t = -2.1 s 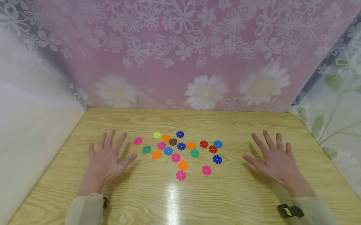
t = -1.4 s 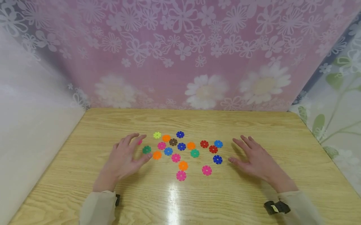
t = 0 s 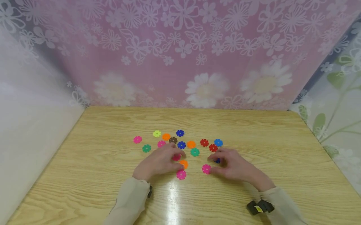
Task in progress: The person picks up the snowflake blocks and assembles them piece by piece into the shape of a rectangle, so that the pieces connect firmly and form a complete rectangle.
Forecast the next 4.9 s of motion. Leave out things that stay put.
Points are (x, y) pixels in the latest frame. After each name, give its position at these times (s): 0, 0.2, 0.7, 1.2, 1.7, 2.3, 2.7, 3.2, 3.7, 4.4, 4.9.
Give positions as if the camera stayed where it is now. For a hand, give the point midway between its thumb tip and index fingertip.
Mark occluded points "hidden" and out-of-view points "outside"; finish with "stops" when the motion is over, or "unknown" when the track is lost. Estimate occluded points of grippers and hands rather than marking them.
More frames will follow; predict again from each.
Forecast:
orange snowflake block: (183, 164) (183, 164) (183, 164) (183, 163) (182, 155) (182, 155) (182, 155) (183, 154) (185, 153) (186, 150) (186, 149)
pink snowflake block: (206, 169) (206, 169) (206, 168) (206, 168) (207, 167) (206, 167) (206, 166) (207, 163) (200, 155) (195, 150) (194, 149)
left hand: (188, 163) (188, 164) (187, 165) (186, 164) (184, 157) (183, 157) (184, 157) (185, 155) (187, 154) (188, 152) (188, 151)
right hand: (213, 166) (211, 169) (211, 169) (210, 168) (211, 168) (210, 167) (209, 167) (210, 164) (203, 154) (199, 147) (199, 147)

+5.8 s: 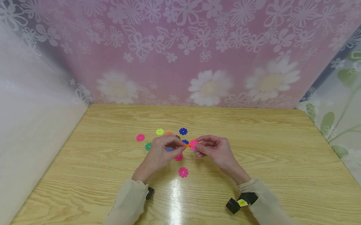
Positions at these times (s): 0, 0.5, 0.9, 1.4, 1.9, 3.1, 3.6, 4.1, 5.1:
orange snowflake block: (187, 146) (186, 146) (184, 146) (181, 147) (178, 146) (174, 142) (174, 144) (175, 145) (178, 146)
pink snowflake block: (194, 146) (192, 146) (191, 146) (188, 147) (185, 145) (182, 142) (183, 143) (184, 144) (186, 145)
dark blue snowflake block: (216, 159) (216, 159) (216, 159) (216, 159) (216, 159) (216, 159) (216, 158) (216, 158) (209, 151)
right hand: (199, 143) (197, 144) (196, 144) (193, 145) (199, 143) (221, 158) (221, 159) (220, 159) (215, 152)

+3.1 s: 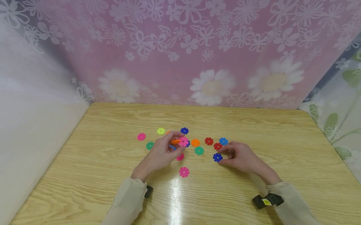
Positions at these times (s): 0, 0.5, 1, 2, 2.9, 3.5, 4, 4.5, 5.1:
orange snowflake block: (175, 142) (176, 143) (177, 145) (179, 146) (182, 148) (182, 148) (182, 148) (181, 148) (179, 150)
pink snowflake block: (183, 142) (184, 143) (185, 144) (187, 145) (191, 148) (190, 149) (190, 149) (188, 149) (187, 149)
dark blue snowflake block: (218, 157) (217, 158) (218, 158) (211, 151) (201, 148) (199, 147) (197, 147) (195, 148) (193, 148)
left hand: (188, 143) (189, 144) (190, 145) (192, 147) (195, 150) stops
right hand: (222, 158) (222, 159) (221, 159) (216, 152) (206, 149) (205, 147) (203, 147) (201, 147) (200, 147)

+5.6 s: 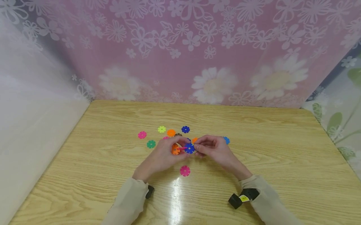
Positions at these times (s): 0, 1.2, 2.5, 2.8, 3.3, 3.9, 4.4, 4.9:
green snowflake block: (200, 151) (200, 151) (202, 148) (201, 146) (200, 146) (197, 145) stops
right hand: (199, 146) (204, 151) (207, 149) (207, 146) (206, 147) (203, 146) stops

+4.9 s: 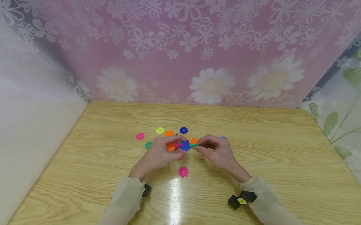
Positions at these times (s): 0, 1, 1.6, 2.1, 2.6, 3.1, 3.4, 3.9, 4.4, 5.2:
pink snowflake block: (178, 146) (176, 144) (178, 144) (180, 143) (181, 145) (178, 143) (174, 147) (173, 148) (171, 148) (170, 148)
dark blue snowflake block: (185, 146) (184, 144) (185, 143) (187, 144) (188, 145) (185, 143) (181, 144) (179, 146) (177, 146) (175, 146)
green snowflake block: (193, 146) (191, 143) (194, 143) (195, 143) (196, 143) (193, 142) (189, 144) (188, 146) (186, 146) (185, 146)
right hand: (200, 147) (198, 145) (199, 144) (201, 145) (201, 144) (199, 144) (196, 146) (195, 147) (199, 146) (219, 145)

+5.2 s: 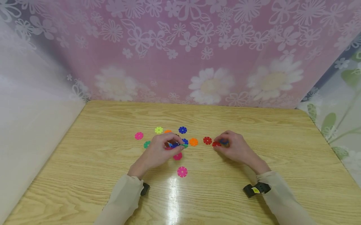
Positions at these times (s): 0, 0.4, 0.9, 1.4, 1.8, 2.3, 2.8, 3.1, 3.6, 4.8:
orange snowflake block: (167, 147) (167, 146) (168, 147) hidden hidden hidden hidden hidden hidden (167, 162)
pink snowflake block: (169, 148) (170, 148) (171, 149) hidden hidden hidden hidden hidden hidden (172, 158)
dark blue snowflake block: (174, 146) (174, 146) (175, 147) (175, 147) (176, 147) (175, 148) (175, 148) (175, 148) (174, 147) (178, 154)
red snowflake block: (217, 144) (217, 144) (217, 144) (213, 144) (203, 144) (194, 145) (192, 147) (192, 146) stops
right hand: (218, 145) (220, 145) (221, 145) (218, 144) (208, 142) (199, 143) (197, 144) (196, 144) (195, 145) (197, 142)

